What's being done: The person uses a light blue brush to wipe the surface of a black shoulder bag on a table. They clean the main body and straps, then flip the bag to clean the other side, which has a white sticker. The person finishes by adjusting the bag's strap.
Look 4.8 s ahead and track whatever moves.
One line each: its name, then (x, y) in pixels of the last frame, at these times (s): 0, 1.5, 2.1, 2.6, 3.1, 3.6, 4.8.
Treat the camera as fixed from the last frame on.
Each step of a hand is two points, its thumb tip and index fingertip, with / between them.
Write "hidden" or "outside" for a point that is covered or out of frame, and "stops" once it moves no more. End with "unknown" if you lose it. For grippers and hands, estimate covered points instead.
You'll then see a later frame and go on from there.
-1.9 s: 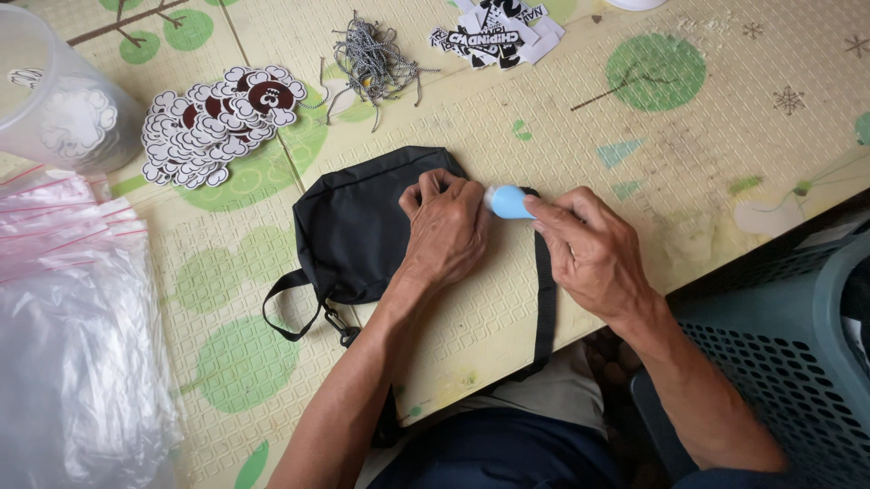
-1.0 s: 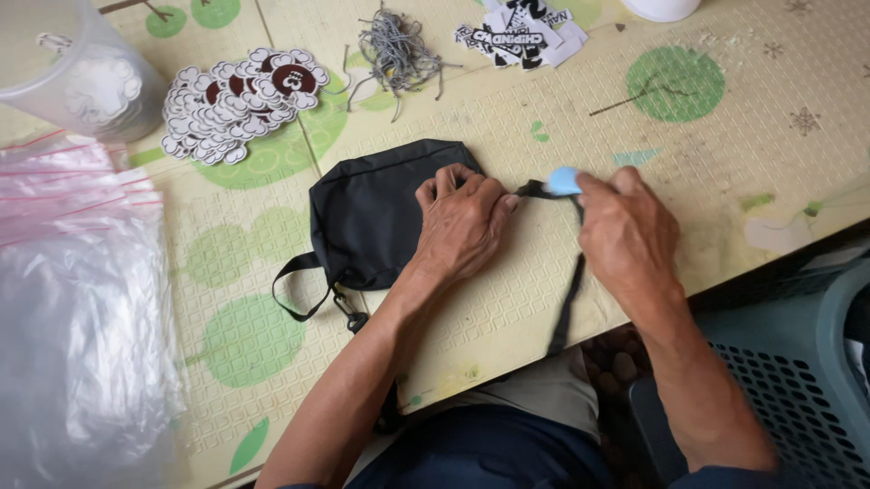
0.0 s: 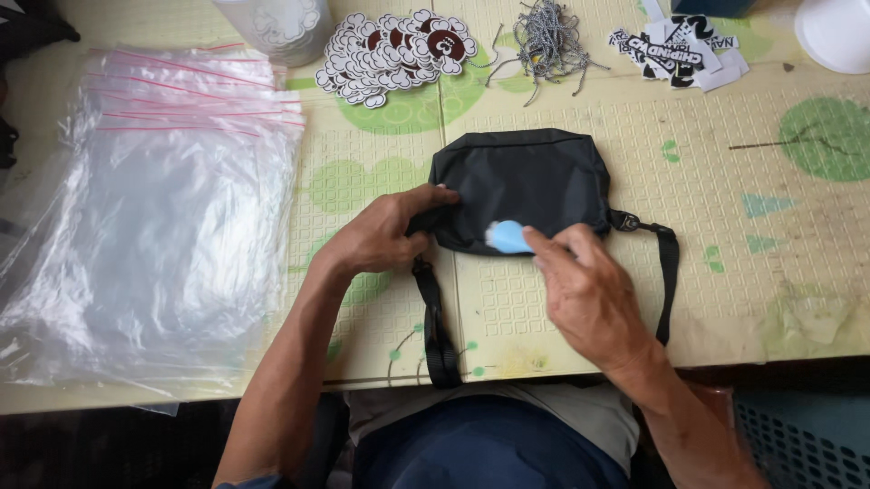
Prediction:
black shoulder bag: (519, 192) (507, 196) (493, 196) (491, 197) (498, 199) (493, 201) (493, 205)
light blue brush: (523, 240) (429, 242) (440, 264) (424, 233) (417, 248) (422, 254) (407, 276)
left hand: (419, 242)/(456, 200) (424, 211)/(446, 206) (407, 244)/(440, 214) (396, 216)/(437, 206) (422, 213)/(444, 210) (410, 235)/(381, 199) (373, 272)/(369, 258)
right hand: (540, 261)/(525, 239) (440, 262)/(422, 232) (463, 285)/(444, 278) (439, 255)/(423, 237) (420, 261)/(413, 245) (425, 265)/(416, 256) (420, 288)/(403, 280)

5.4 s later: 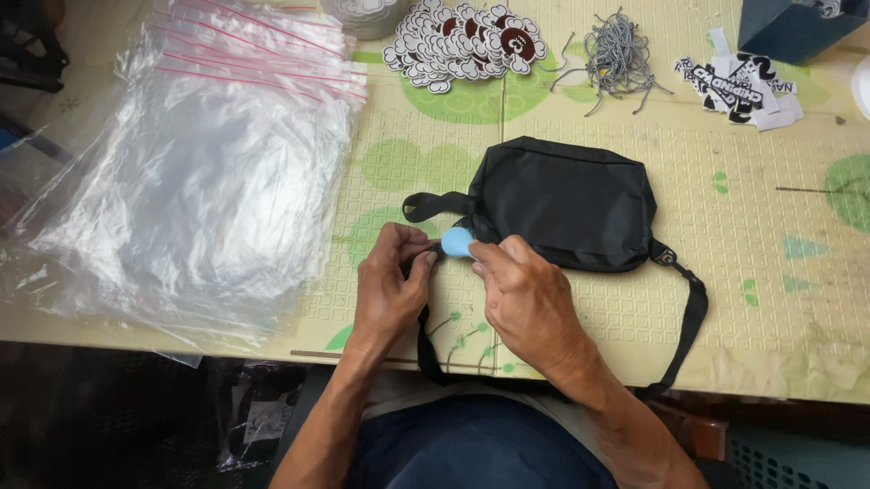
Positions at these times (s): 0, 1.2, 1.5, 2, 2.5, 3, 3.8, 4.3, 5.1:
black shoulder bag: (561, 204) (573, 204) (576, 205) stops
light blue brush: (472, 249) (551, 238) (554, 236) (561, 237) (561, 236) (550, 219) (519, 225) (541, 309) (539, 270)
left hand: (430, 250)/(424, 238) (478, 243)/(470, 230) (495, 237)/(487, 231) (516, 226)/(504, 228) (482, 245)/(469, 238) (520, 249)/(509, 240) (502, 201)/(511, 203) (514, 236)/(511, 205) (524, 242)/(510, 206)
right hand: (477, 265)/(470, 254) (561, 246)/(551, 241) (566, 241)/(553, 237) (569, 241)/(556, 239) (570, 242)/(557, 240) (571, 227)/(548, 223) (533, 231)/(524, 236) (559, 312)/(549, 320) (561, 286)/(541, 276)

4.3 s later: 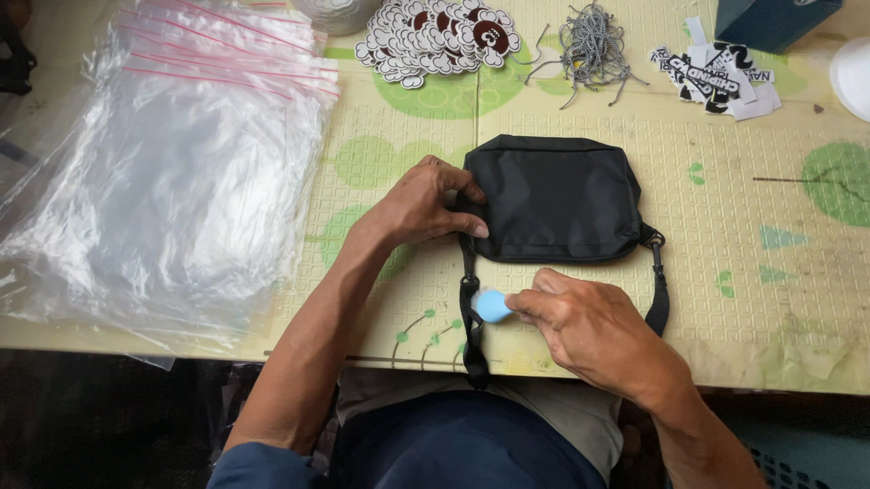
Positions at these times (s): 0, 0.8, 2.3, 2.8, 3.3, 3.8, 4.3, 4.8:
light blue brush: (508, 307) (508, 268) (508, 241) (514, 249) (579, 236) (483, 206) (545, 176) (515, 243)
left hand: (484, 233)/(482, 202) (495, 239)/(482, 203) (494, 178)/(474, 203) (488, 153)/(488, 203) (487, 230)/(457, 199) (489, 242)/(483, 241) (495, 239)/(485, 238) (506, 199)/(487, 207)
right hand: (526, 310)/(517, 318) (529, 284)/(509, 274) (518, 259)/(503, 243) (522, 268)/(513, 250) (584, 249)/(575, 238) (493, 217)/(484, 219) (548, 187)/(544, 169) (526, 259)/(513, 248)

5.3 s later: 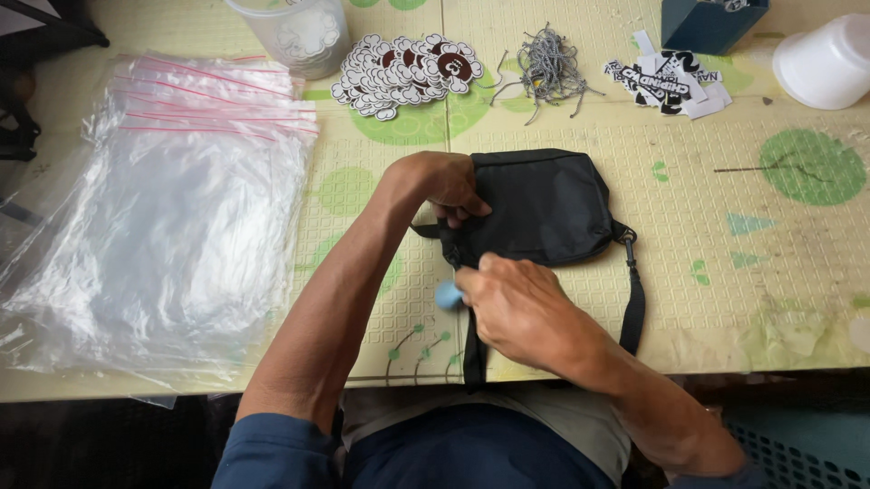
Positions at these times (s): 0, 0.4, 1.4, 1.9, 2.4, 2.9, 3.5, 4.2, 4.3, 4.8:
black shoulder bag: (527, 208) (530, 212) (529, 208) (527, 206) (528, 207) (520, 209) (661, 131) (490, 188) (476, 192) (487, 205)
light blue brush: (464, 293) (550, 259) (563, 269) (524, 272) (659, 313) (683, 211) (687, 218) (611, 181) (606, 184) (628, 193)
left hand: (483, 215)/(467, 217) (484, 213)/(461, 223) (525, 224)/(510, 229) (522, 217)/(511, 223) (519, 232)/(500, 230) (616, 264)/(615, 216) (638, 186)/(662, 140) (396, 207)/(390, 204) (390, 207)/(385, 205) (386, 236)/(395, 231)
right hand: (479, 293)/(463, 297) (565, 274)/(550, 272) (580, 298)/(560, 274) (533, 288)/(523, 261) (681, 340)/(659, 312) (686, 226)/(691, 204) (691, 214)/(670, 239) (605, 188)/(608, 218) (591, 192)/(593, 221) (620, 207)/(639, 217)

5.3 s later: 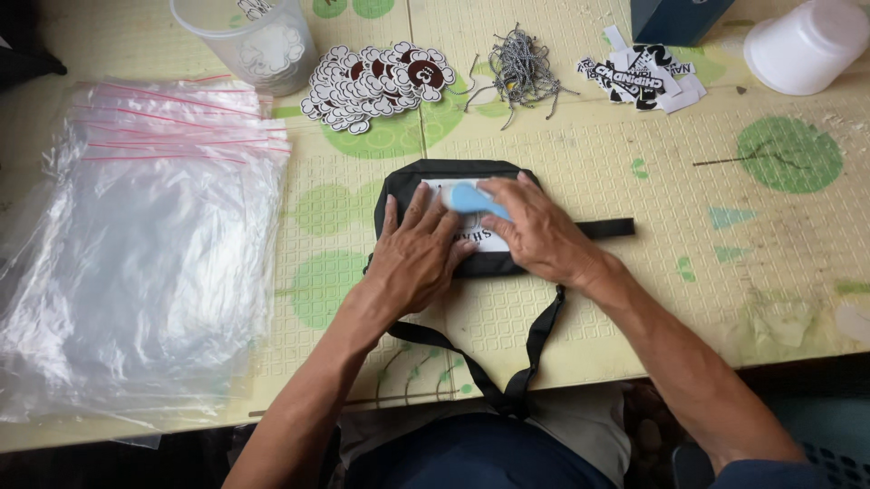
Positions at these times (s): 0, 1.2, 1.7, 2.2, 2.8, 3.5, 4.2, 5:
light blue brush: (487, 205) (443, 175) (466, 266) (497, 187) (525, 218) (524, 260) (591, 262) (407, 198)
left hand: (477, 242)/(465, 205) (424, 279)/(382, 216) (432, 280)/(394, 223) (436, 281)/(396, 228) (437, 281)/(398, 228) (434, 287)/(397, 228) (437, 289)/(395, 230) (422, 269)/(370, 239)
right hand: (476, 223)/(482, 200) (454, 184)/(436, 167) (471, 257)/(454, 257) (507, 194)/(493, 187) (536, 220)/(517, 217) (535, 264)/(513, 255) (605, 272)/(580, 253) (407, 202)/(394, 188)

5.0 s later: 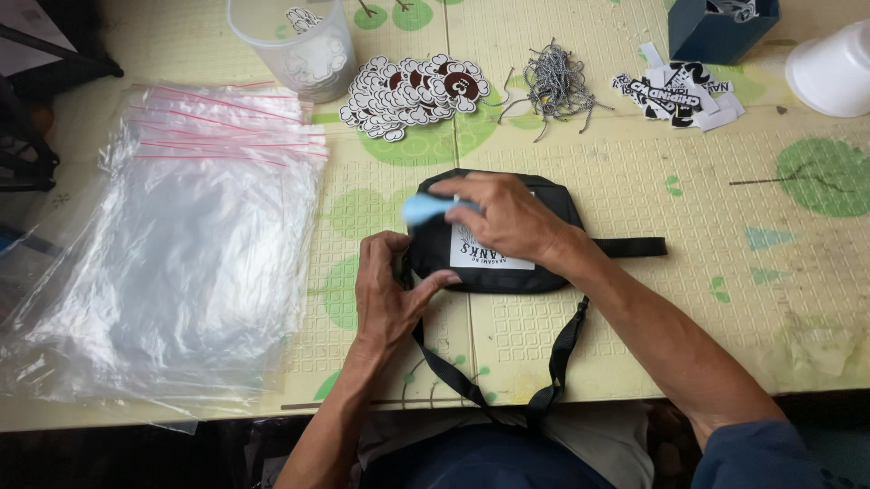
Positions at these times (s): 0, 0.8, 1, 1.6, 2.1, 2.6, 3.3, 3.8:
light blue brush: (444, 206) (540, 168) (531, 159) (644, 199) (458, 148) (499, 138) (624, 200) (628, 269)
left hand: (455, 276)/(405, 244) (447, 268)/(418, 262) (448, 249)/(411, 232) (485, 209)/(434, 172) (442, 214)/(454, 206) (449, 217)/(453, 214) (501, 214)/(464, 185) (556, 253)/(543, 194)
right hand: (444, 209)/(431, 196) (544, 171)/(534, 168) (543, 161)/(530, 155) (658, 210)/(641, 207) (474, 141)/(458, 141) (512, 131)/(499, 133) (651, 208)/(627, 207) (653, 277)/(620, 266)

